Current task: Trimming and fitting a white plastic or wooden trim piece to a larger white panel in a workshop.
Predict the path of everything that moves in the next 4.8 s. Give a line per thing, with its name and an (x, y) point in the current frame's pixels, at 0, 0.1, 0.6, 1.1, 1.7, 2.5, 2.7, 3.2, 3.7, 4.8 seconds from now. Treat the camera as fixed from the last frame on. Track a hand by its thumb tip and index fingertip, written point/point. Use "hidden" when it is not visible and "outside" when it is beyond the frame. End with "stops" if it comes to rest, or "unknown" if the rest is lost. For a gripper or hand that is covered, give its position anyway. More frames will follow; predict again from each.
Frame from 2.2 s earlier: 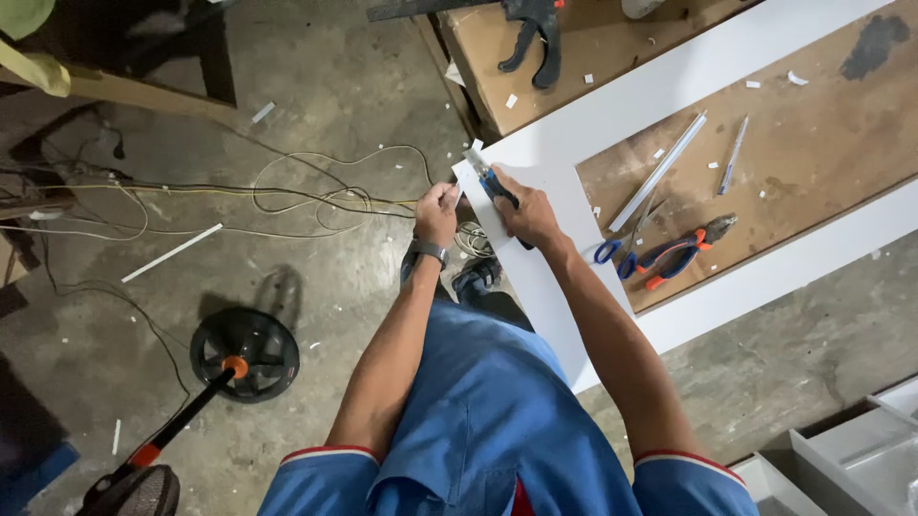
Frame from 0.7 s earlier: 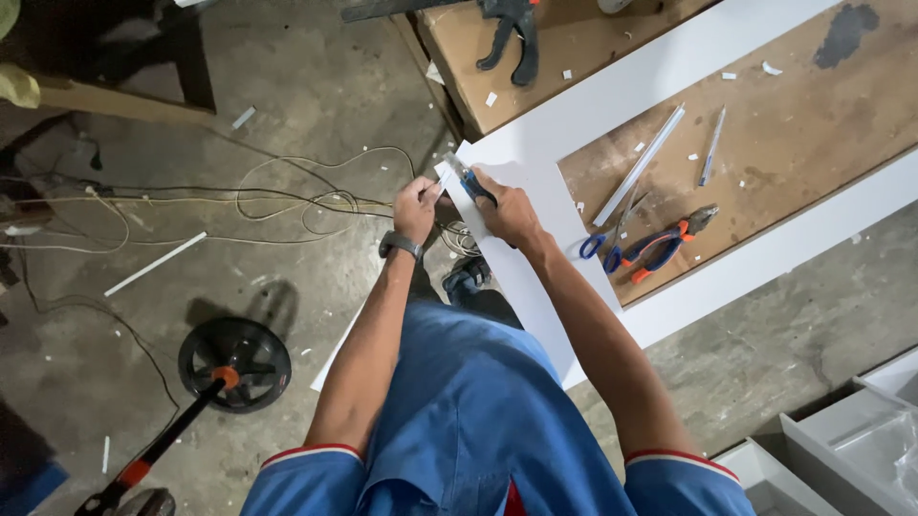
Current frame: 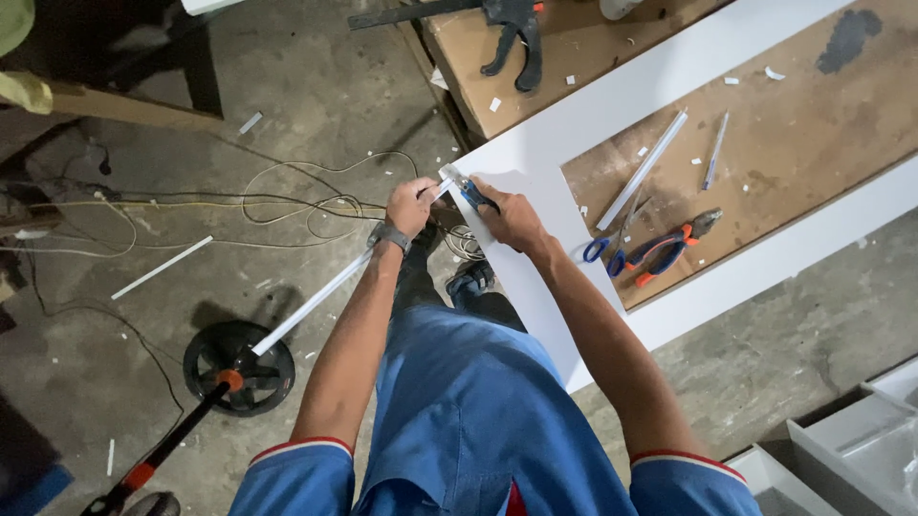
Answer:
long white trim strip: (353, 268) (358, 269) (370, 283) (373, 288) (375, 275) (314, 298) (312, 286) (105, 185) (255, 184) (312, 216)
blue and black utility knife: (473, 195) (476, 199) (483, 183) (485, 185) (465, 178) (422, 157) (418, 158) (495, 164) (376, 156) (393, 154)
left hand: (436, 188)/(439, 189) (436, 188)/(440, 189) (434, 191)/(439, 185) (436, 193)/(441, 184) (412, 190)/(418, 183) (367, 187)/(372, 178) (361, 175)/(365, 165) outside (165, 242)/(169, 232) (314, 193)/(341, 184)
right hand: (484, 209)/(475, 179) (479, 210)/(471, 177) (481, 196)/(487, 163) (487, 196)/(486, 165) (469, 200)/(468, 160) (428, 174)/(411, 130) (414, 161)/(409, 133) (467, 159)/(468, 139) (338, 123)/(338, 110) (346, 91)/(345, 127)

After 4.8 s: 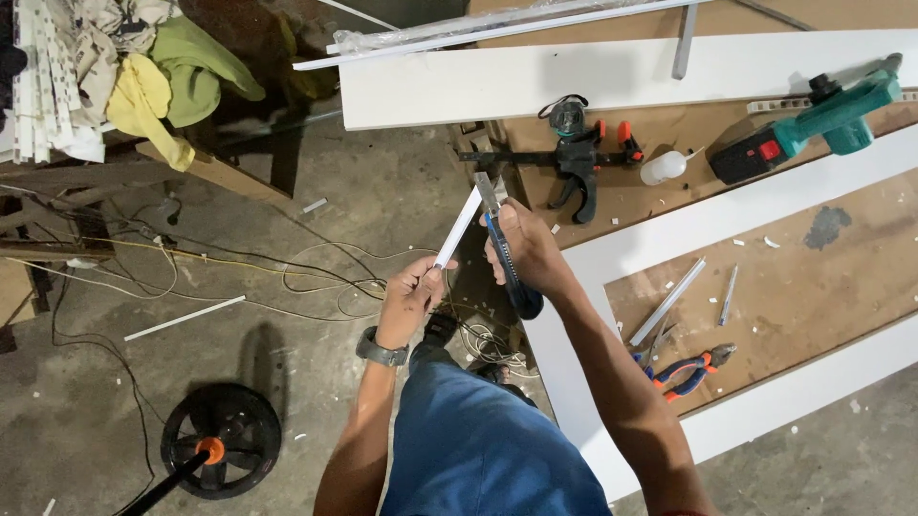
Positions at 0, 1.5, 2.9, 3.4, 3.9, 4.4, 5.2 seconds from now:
long white trim strip: (427, 287) (359, 326) (496, 346) (520, 385) (530, 363) (531, 366) (519, 370)
blue and black utility knife: (503, 251) (508, 292) (663, 337) stops
left hand: (438, 269)/(453, 267) (425, 287)/(429, 294) (489, 270)/(472, 248) (477, 233)/(486, 240) (514, 293)/(514, 289) (517, 288)/(514, 286) (493, 274)/(494, 279)
right hand: (506, 205)/(483, 227) (498, 257)/(494, 283) (523, 459)/(525, 449) (538, 489)/(549, 474) (551, 466)/(565, 455) (563, 484)/(567, 489) (549, 495)/(552, 489)

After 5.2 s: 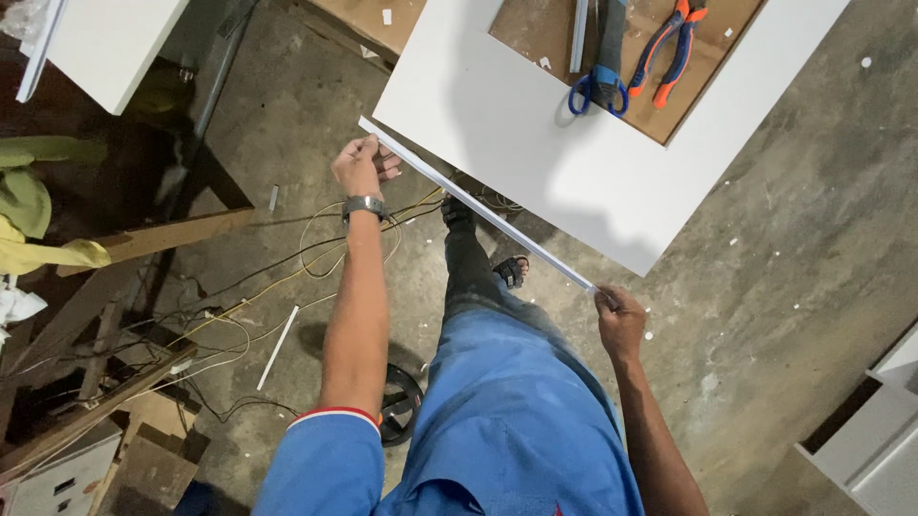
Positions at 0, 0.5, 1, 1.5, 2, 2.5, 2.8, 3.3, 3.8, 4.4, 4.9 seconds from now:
long white trim strip: (478, 205) (493, 228) (474, 231) (476, 221) (427, 202) (277, 140) (312, 224) (364, 276) (356, 321) (318, 341) (341, 340)
blue and black utility knife: (610, 43) (610, 43) (610, 43) (610, 43) (610, 43) (610, 43) (604, 32) (535, 75) (507, 135) (514, 169) (534, 155)
left hand: (370, 134)/(375, 138) (326, 158)/(317, 177) (352, 155)/(379, 155) (371, 168)/(385, 133) (326, 129)/(343, 111) (271, 140)/(296, 121) (314, 190)/(331, 171) (384, 216)/(386, 197) (392, 218)/(390, 201) (373, 239)/(386, 219) (391, 246)/(391, 227)
right hand: (597, 294)/(599, 286) (601, 301)/(600, 295) (602, 310)/(601, 306) (601, 309)/(600, 303) (557, 306)/(556, 301) (596, 106)/(619, 85) (584, 50)/(622, 28) (540, 114)/(528, 72) (514, 156)/(489, 114) (525, 189)/(495, 155) (542, 175)/(524, 147)

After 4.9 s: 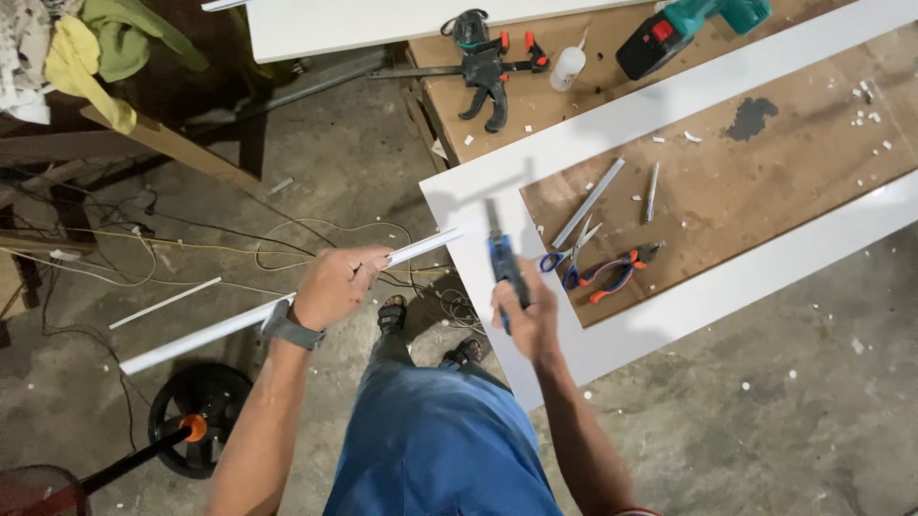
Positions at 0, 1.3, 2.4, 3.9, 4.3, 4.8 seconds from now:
long white trim strip: (298, 297) (277, 305) (415, 264) (450, 273) stops
blue and black utility knife: (505, 267) (483, 290) (599, 267) stops
left hand: (382, 261)/(389, 251) (370, 275)/(379, 269) (400, 227)/(401, 224) (420, 189)/(423, 192) stops
right hand: (502, 283)/(501, 262) (485, 304)/(475, 284) (459, 371)/(464, 362) (487, 378)/(491, 372) (499, 365)/(494, 359) (500, 365)/(496, 357)

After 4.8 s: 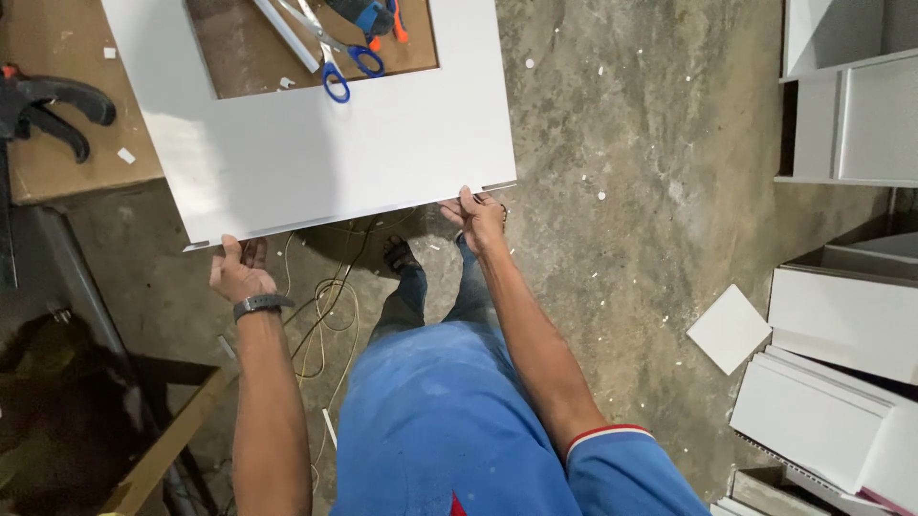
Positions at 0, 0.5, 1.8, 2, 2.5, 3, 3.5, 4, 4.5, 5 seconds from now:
long white trim strip: (350, 216) (353, 214) (348, 222) (349, 223) (347, 229) (359, 219) (381, 207) (395, 216) (380, 212) (396, 219)
large white frame panel: (339, 149) (339, 149) (351, 149) (367, 150) (361, 147) (363, 148) (372, 151) (380, 141) (361, 143) (366, 141)
left hand: (226, 234)/(229, 233) (227, 233)/(230, 234) (461, 193)/(469, 194) (467, 193)/(472, 190) (453, 196)/(466, 191) (446, 193)/(453, 188) (442, 187)/(437, 185) (455, 196)/(443, 191) (437, 186)/(447, 185) (437, 215)/(443, 186)
right hand: (464, 186)/(455, 187) (464, 183)/(454, 192) (482, 109)/(474, 110) (486, 110)/(480, 111) (486, 110)/(483, 116) (486, 109)/(483, 118) (485, 103)/(484, 110) stops

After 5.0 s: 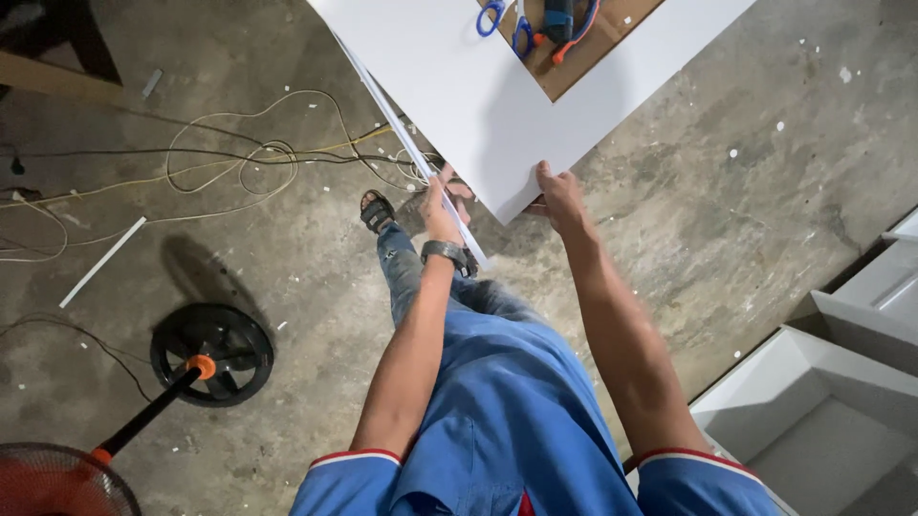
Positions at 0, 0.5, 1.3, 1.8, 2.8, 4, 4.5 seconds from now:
long white trim strip: (403, 139) (414, 150) (394, 130) (409, 152) (313, 128) outside outside
large white frame panel: (456, 72) (455, 78) (444, 50) (444, 44) (437, 53) (433, 42) (433, 42)
orange and blue pliers: (579, 23) (579, 23) (579, 23) (579, 23) (579, 23) (579, 23) outside
left hand: (430, 175)/(457, 167) (451, 186)/(456, 168) (409, 155)/(439, 148) (407, 139)/(439, 141) (343, 177)/(364, 187) outside outside
right hand: (541, 162)/(536, 168) (542, 161)/(532, 173) (501, 164)/(546, 131) (447, 159)/(487, 122) (480, 190)/(488, 161) (593, 53)/(586, 70) (585, 14)/(578, 39)

